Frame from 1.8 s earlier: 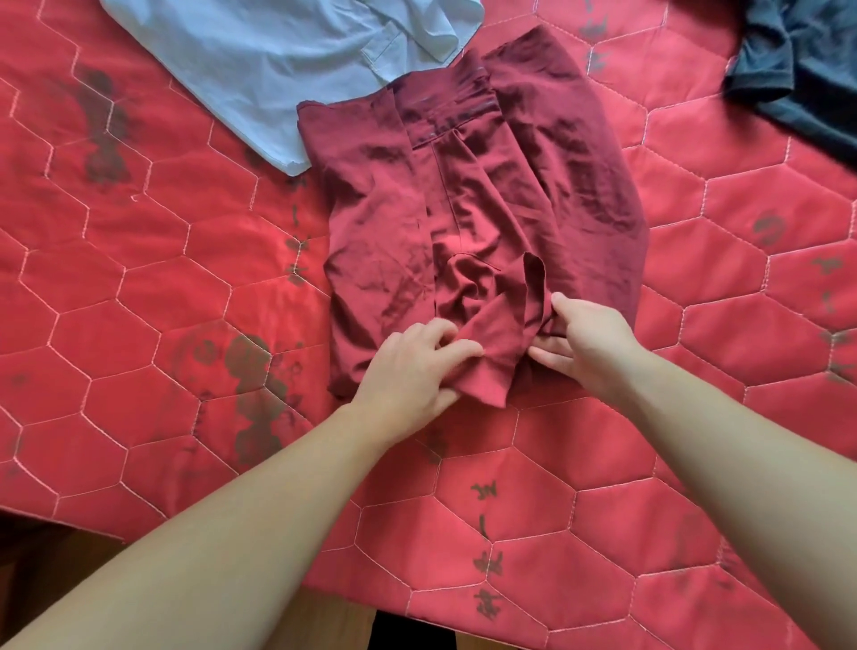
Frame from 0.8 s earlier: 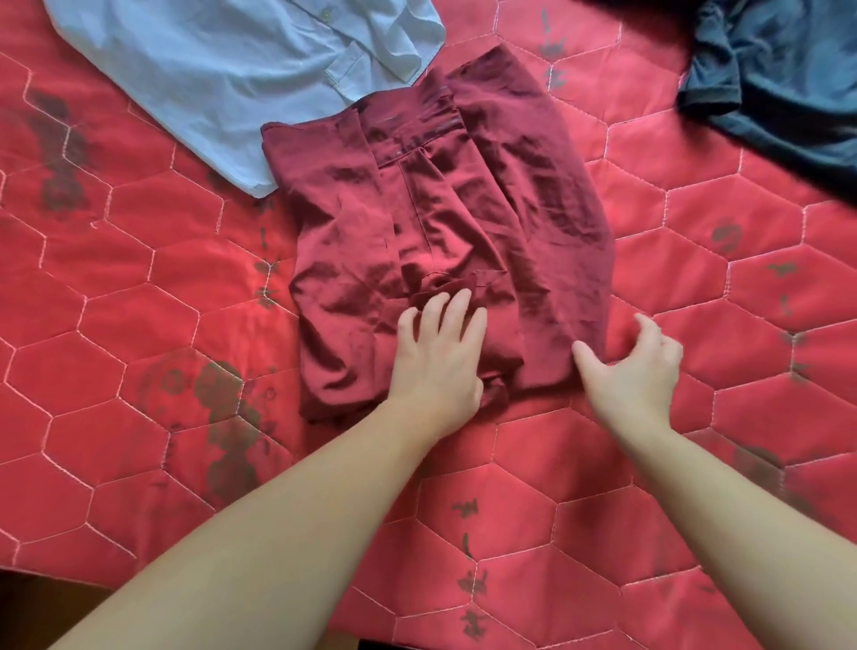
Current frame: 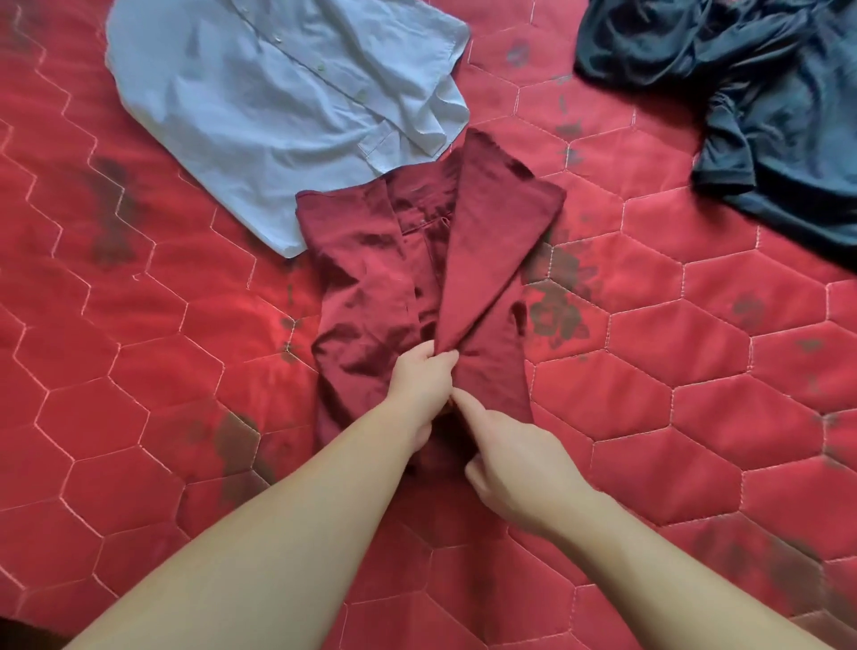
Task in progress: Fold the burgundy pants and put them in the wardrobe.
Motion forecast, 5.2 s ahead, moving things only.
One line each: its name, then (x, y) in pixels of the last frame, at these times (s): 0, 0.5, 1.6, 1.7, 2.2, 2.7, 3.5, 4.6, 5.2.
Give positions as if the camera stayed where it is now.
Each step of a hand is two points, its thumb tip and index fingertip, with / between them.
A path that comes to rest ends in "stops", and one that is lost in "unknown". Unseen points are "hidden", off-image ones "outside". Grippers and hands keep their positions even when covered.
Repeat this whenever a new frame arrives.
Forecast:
burgundy pants: (428, 306) (457, 331) (434, 311) (429, 311) (415, 309) (403, 311) (414, 316) (420, 385) (421, 360)
left hand: (455, 356)/(468, 357) (463, 271)/(459, 249) (419, 238)/(428, 262) (432, 251)/(431, 272) (404, 354)/(402, 325) (392, 431)/(390, 423) (382, 482)/(408, 419) (302, 313)/(338, 339) (334, 335)/(337, 337)
right hand: (473, 450)/(448, 377) (478, 357)/(478, 345) (468, 232)/(454, 228) (460, 255)/(456, 252) (460, 455)/(469, 410) (436, 469)/(432, 457) (528, 524)/(476, 447) (461, 347)/(483, 339) (462, 309)/(467, 322)

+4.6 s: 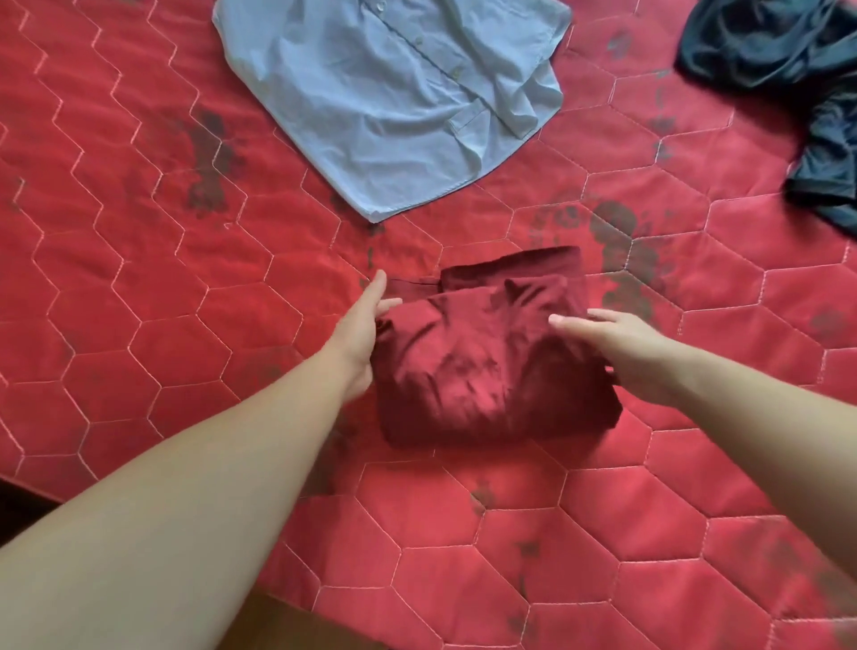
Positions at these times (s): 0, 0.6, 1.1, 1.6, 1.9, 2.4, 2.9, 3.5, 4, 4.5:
burgundy pants: (493, 355) (492, 333) (492, 331) (498, 360) (506, 381) (457, 374) (439, 378) (450, 368) (478, 412) (470, 270)
left hand: (392, 274)/(417, 304) (410, 300)/(410, 303) (396, 298)/(373, 316) (436, 343)/(428, 355) (435, 370)/(429, 376) (432, 368)/(437, 376) (423, 373)/(431, 377) (463, 416)/(460, 389) (438, 472)/(474, 434) (409, 316)/(451, 299)
right hand: (542, 323)/(555, 320) (540, 288)/(542, 302) (544, 285)/(576, 286) (543, 352)/(554, 358) (555, 375)/(562, 379) (482, 399)/(492, 326) (440, 435)/(418, 405) (463, 428)/(471, 411) (483, 361)/(479, 371) (497, 146)/(483, 172)

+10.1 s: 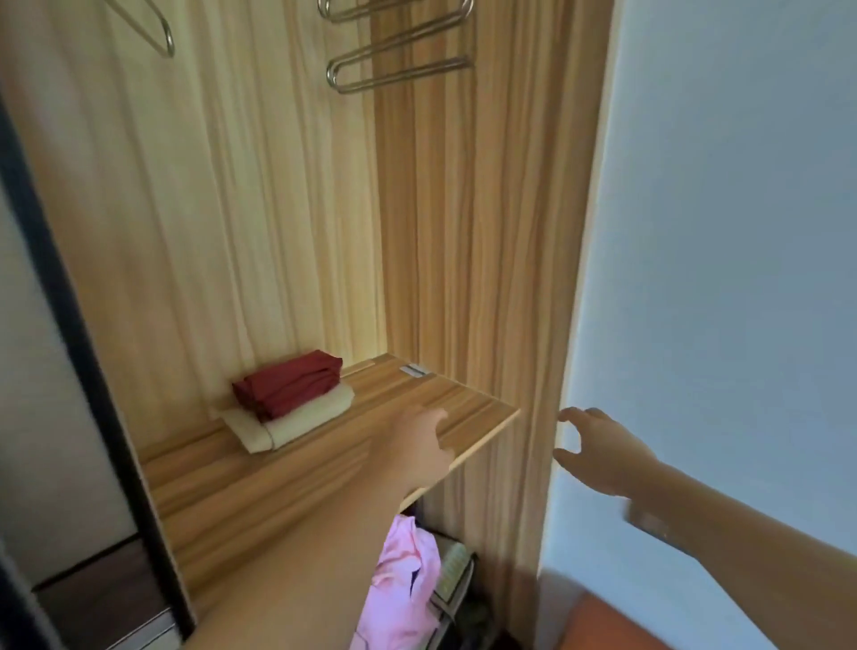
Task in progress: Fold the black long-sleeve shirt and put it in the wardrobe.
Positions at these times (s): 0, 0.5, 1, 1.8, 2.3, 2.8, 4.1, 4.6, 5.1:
left hand: (450, 447)/(448, 413) outside/(841, 638) unknown
right hand: (553, 448)/(555, 414) outside unknown

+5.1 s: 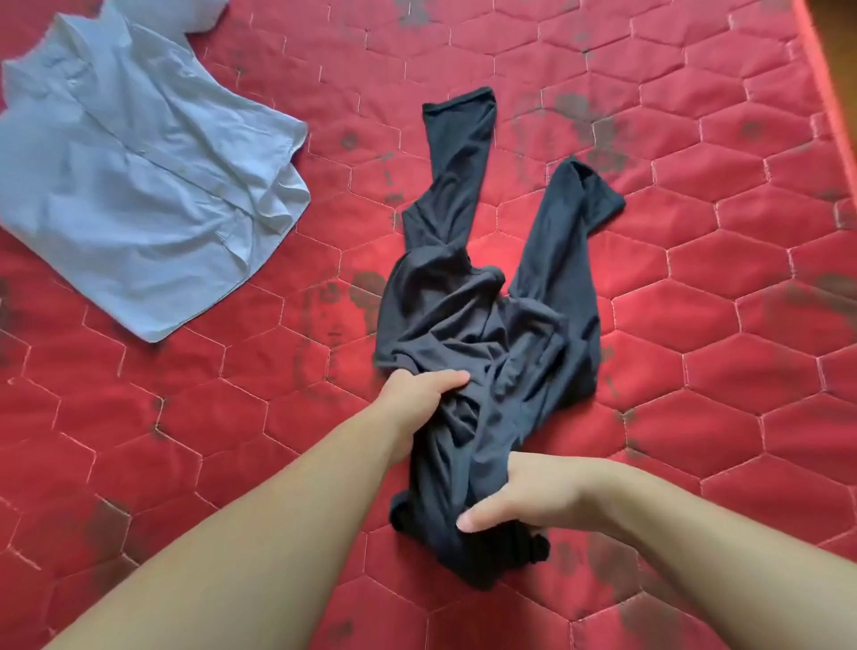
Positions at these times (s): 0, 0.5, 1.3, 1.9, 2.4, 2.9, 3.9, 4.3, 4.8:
black long-sleeve shirt: (489, 369) (467, 410) (475, 417) (545, 286) hidden hidden hidden hidden hidden
left hand: (480, 376)/(465, 378) (423, 468)/(390, 462) (430, 354)/(434, 348) outside unknown
right hand: (442, 528)/(459, 523) (496, 389)/(510, 348) (515, 424)/(545, 432) (564, 57)/(675, 100) unknown

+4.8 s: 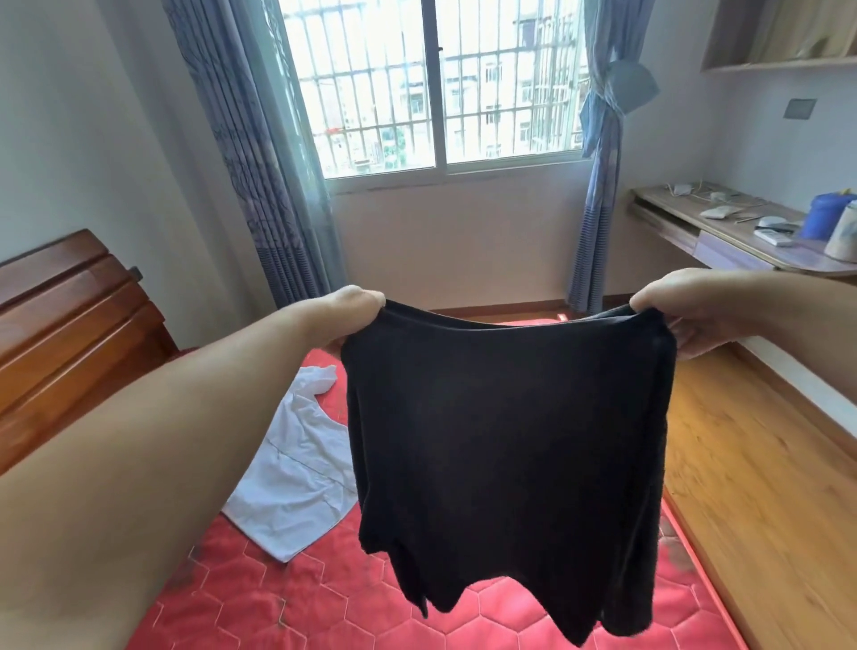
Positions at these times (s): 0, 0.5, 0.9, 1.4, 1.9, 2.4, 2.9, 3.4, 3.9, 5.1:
black long-sleeve shirt: (509, 456) (499, 445) (499, 420) (500, 440) (447, 447) (453, 429) (474, 431) (447, 438) (467, 434) (451, 401)
left hand: (376, 311)/(383, 334) (468, 257)/(482, 269) (526, 306)/(535, 266) (488, 290)/(513, 273) (407, 296)/(433, 286) (426, 269)/(444, 264) (437, 260)/(460, 247) (412, 263)/(428, 255) (418, 276)/(437, 271) (426, 281)/(430, 294)
right hand: (642, 318)/(638, 329) (538, 279)/(536, 277) (510, 267)/(502, 265) (518, 338)/(499, 308) (512, 347)/(550, 338) (475, 363)/(472, 340) (473, 361)/(491, 358) (467, 322)/(455, 294) (498, 311)/(502, 314) (484, 261)/(487, 266)

